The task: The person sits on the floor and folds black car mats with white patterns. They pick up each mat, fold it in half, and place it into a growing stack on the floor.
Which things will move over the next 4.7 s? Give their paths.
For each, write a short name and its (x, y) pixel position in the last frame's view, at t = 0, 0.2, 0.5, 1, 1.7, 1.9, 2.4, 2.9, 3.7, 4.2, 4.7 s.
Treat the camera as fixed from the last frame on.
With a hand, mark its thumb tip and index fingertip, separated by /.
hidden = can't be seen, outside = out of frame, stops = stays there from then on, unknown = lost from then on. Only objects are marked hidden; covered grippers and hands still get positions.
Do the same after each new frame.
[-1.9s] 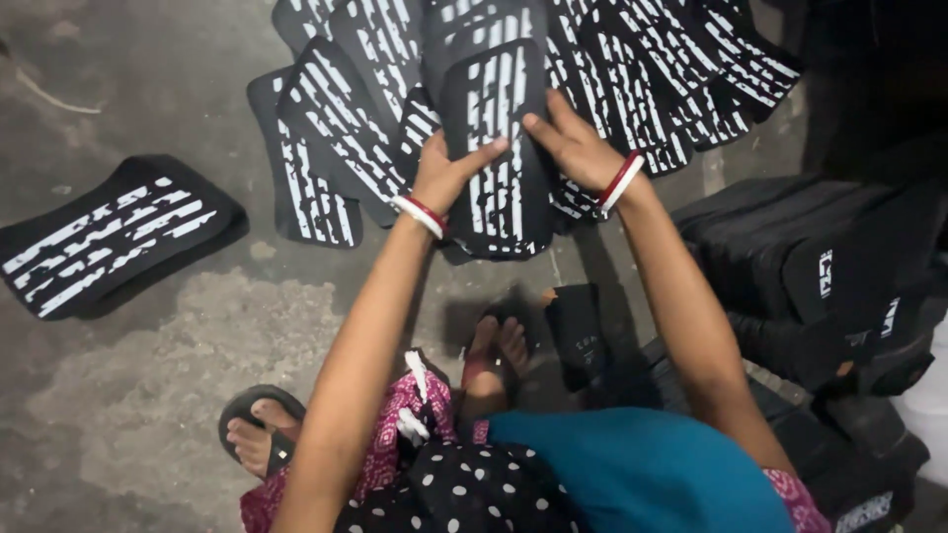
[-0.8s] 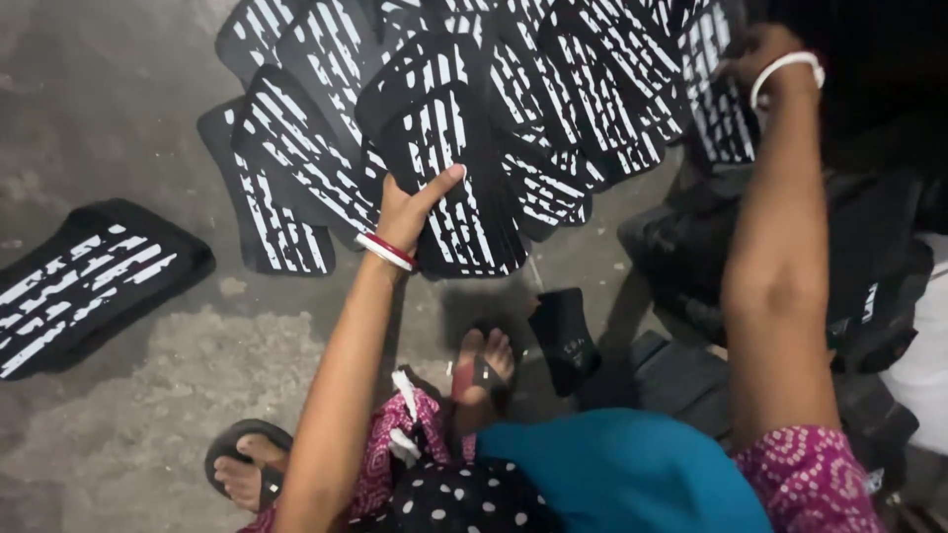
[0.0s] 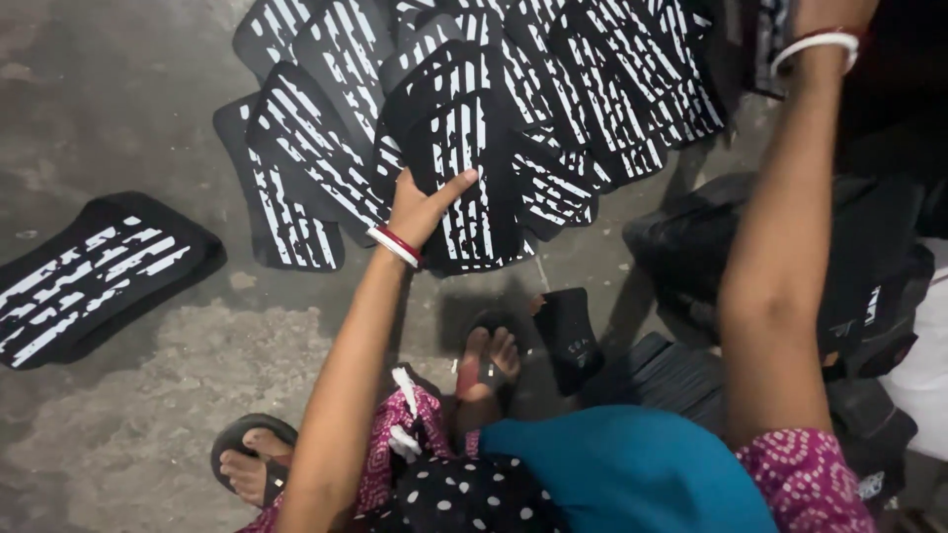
thick stack of black mats with white stripes: (456, 163) (458, 163) (459, 172) (463, 172) (460, 174) (457, 173) (457, 184) (474, 156) (454, 147) stops
bunch of black mats with white stripes: (767, 37) (670, 45) (647, 50) (644, 57) (608, 76) (595, 78) (545, 129) (661, 108) hidden hidden hidden
bunch of black mats with white stripes: hidden hidden hidden hidden hidden hidden hidden hidden (676, 108) (679, 86) (741, 86)
left hand: (469, 178)/(459, 159) (472, 181)/(460, 160) (473, 184)/(464, 166) (474, 184)/(467, 167) (473, 184)/(462, 165) (474, 183)/(463, 165) (426, 143)/(459, 146) (457, 151)/(463, 146) (437, 138)/(455, 134) (469, 178)/(464, 155) (470, 187)/(459, 157)
right hand: (722, 28)/outside (640, 46)/(664, 21) (644, 34)/outside (646, 45)/(668, 20) (597, 94)/(604, 71) (616, 95)/(646, 45) (568, 156)/(583, 111) (645, 110)/(668, 87) (499, 156)/(518, 115) (672, 97)/(713, 70) (774, 51)/(801, 37)

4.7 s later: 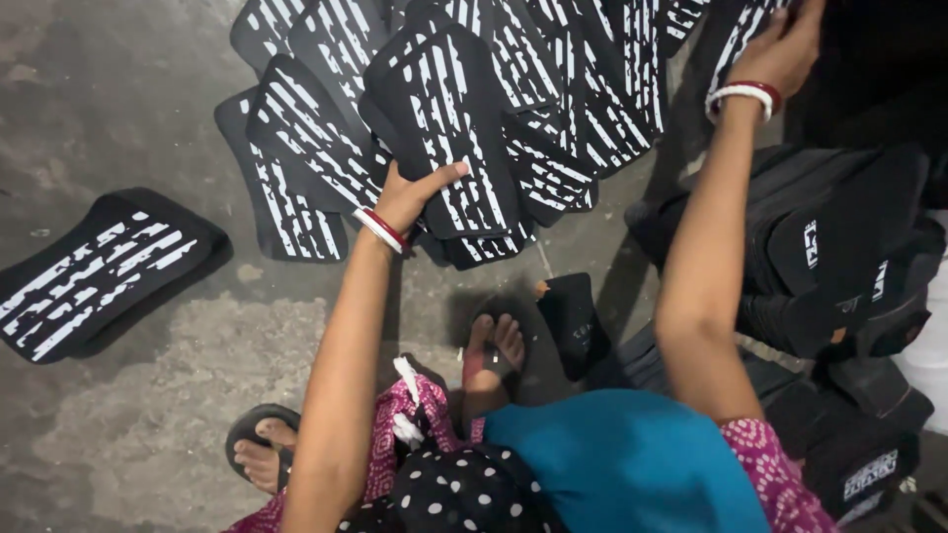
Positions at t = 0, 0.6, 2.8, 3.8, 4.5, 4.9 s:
bunch of black mats with white stripes: (741, 52) (708, 45) hidden (680, 35) (686, 38) (486, 130)
left hand: (461, 170)/(450, 140) (461, 166)/(452, 137) (462, 179)/(453, 146) (459, 177)/(451, 145) (458, 175)/(451, 146) (413, 143)/(452, 140)
right hand: (775, 12)/outside (748, 38)/(771, 28) unknown

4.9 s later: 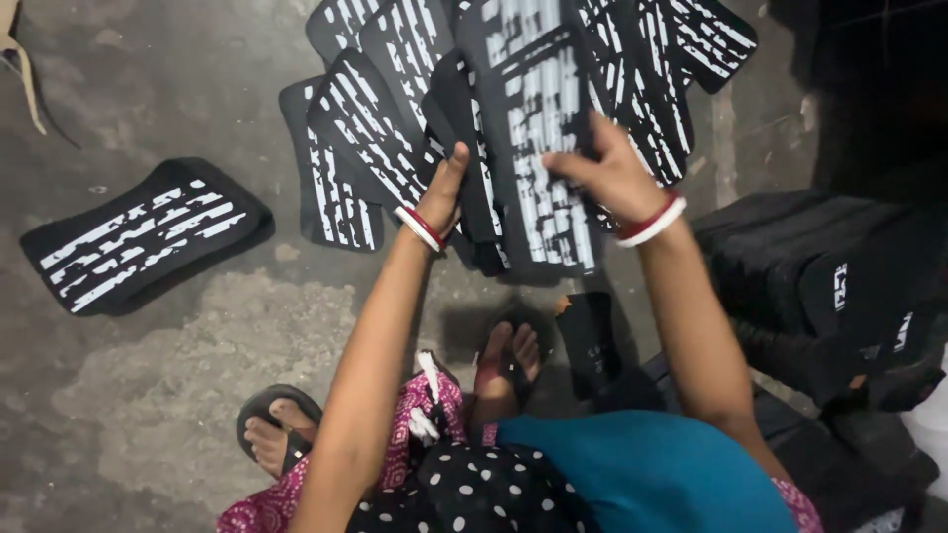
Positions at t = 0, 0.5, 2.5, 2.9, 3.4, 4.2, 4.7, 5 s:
thick stack of black mats with white stripes: (481, 155) (494, 164) (484, 160) (479, 164) (281, 164) (163, 234) (134, 250) (129, 229)
small black mat with white stripes: (711, 40) (711, 40) (663, 23) (709, 39) (561, 139) (540, 151) (589, 145) (496, 102)
left hand: (460, 147)/(494, 148) (497, 165)/(500, 152) (478, 163)/(485, 155) (475, 168)/(480, 156) (248, 195)/(278, 151) (44, 258)/(60, 194) (3, 298)/(14, 222) (32, 275)/(66, 199)
right hand: (551, 157)/(559, 118) (526, 67)/(549, 31) (676, 6)/(684, 0) (743, 12)/(757, 9) (581, 138)/(595, 119) (563, 181)/(577, 154) (632, 149)/(635, 112) (508, 94)/(537, 48)

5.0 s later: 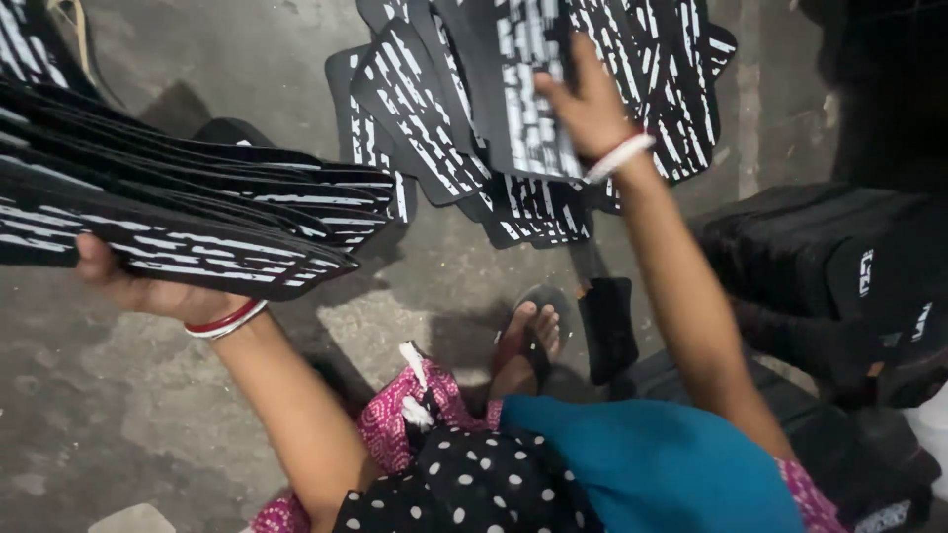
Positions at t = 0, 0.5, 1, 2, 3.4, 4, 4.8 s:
thick stack of black mats with white stripes: (170, 200) (164, 196) (150, 200) (143, 211) (446, 149) (484, 170) (474, 175)
small black mat with white stripes: (530, 89) (475, 77) (495, 80) (405, 219) hidden hidden hidden
left hand: (79, 240)/(112, 167) (85, 233)/(109, 168) (75, 241)/(92, 165) (59, 247)/(77, 167) (451, 153)/(441, 126) (486, 205)/(510, 128) (474, 214)/(502, 110)
right hand: (542, 81)/(574, 35) (489, 86)/(523, 25) (530, 123)/(534, 84) (403, 224)/(405, 198) (486, 166)/(495, 127) (619, 153)/(623, 93) (576, 175)/(562, 115)

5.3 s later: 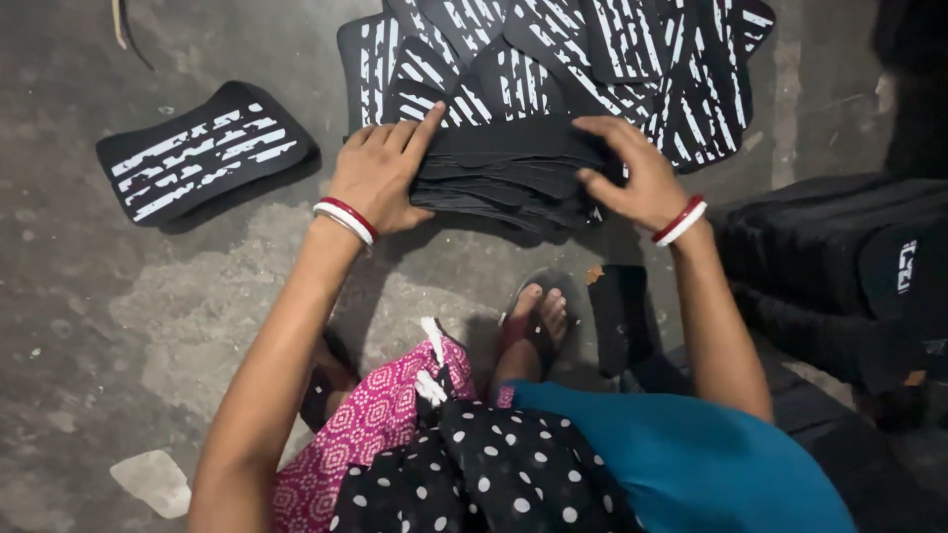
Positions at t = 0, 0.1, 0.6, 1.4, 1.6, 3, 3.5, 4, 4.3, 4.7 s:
thick stack of black mats with white stripes: (489, 175) (488, 176) (483, 176) (482, 168) (483, 169) (468, 156) (410, 244) (414, 245) (418, 252) (405, 238)
left hand: (426, 218)/(435, 101) (428, 216)/(440, 105) (429, 209)/(442, 133) (462, 204)/(432, 124) (451, 224)/(438, 125) (418, 190)/(430, 130) (345, 276)/(353, 197) (357, 293)/(353, 181) (376, 294)/(368, 191) (354, 264)/(343, 200)
right hand: (583, 177)/(582, 123) (605, 176)/(587, 135) (683, 134)/(646, 97) (566, 230)/(546, 205) (555, 225)/(546, 202) (516, 193)/(502, 135) (479, 290)/(466, 221) (472, 279)/(493, 211) (453, 296)/(478, 225) (453, 265)/(474, 229)

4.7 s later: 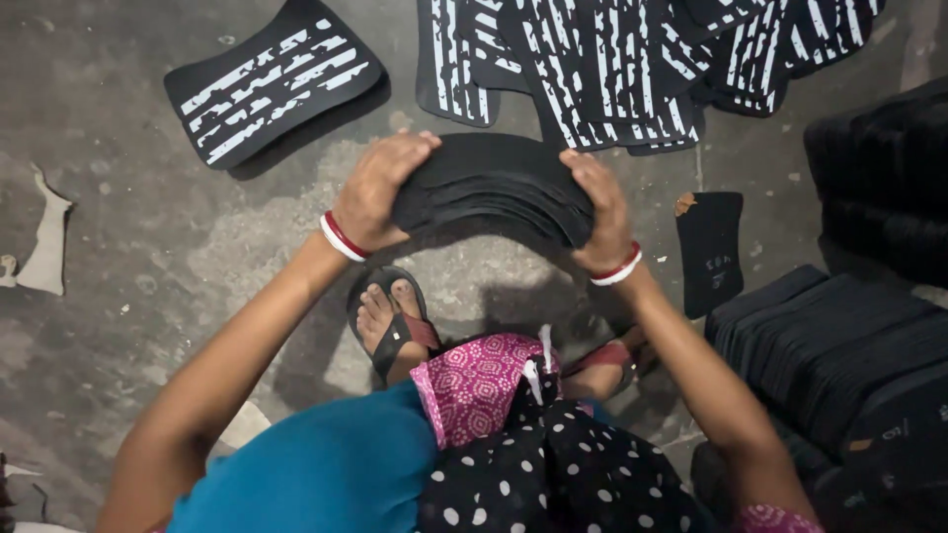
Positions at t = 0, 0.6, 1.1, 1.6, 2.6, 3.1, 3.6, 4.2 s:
thick stack of black mats with white stripes: (493, 185) (493, 189) (480, 163) (482, 166) (477, 169) (486, 175) (491, 174) (498, 176)
single black mat with white stripes: hidden hidden hidden hidden hidden hidden (688, 129) (540, 269)
left hand: (438, 215)/(429, 144) (446, 223)/(450, 115) (450, 216)/(441, 111) (439, 215)/(448, 126) (455, 171)/(468, 118) (462, 206)/(469, 112) (462, 200)/(466, 116) (470, 199)/(460, 130)
right hand: (543, 213)/(573, 171) (520, 227)/(564, 130) (467, 249)/(496, 130) (501, 204)/(517, 73) (482, 229)/(509, 125) (548, 179)/(545, 163) (793, 119)/(808, 107) (582, 225)/(576, 217)

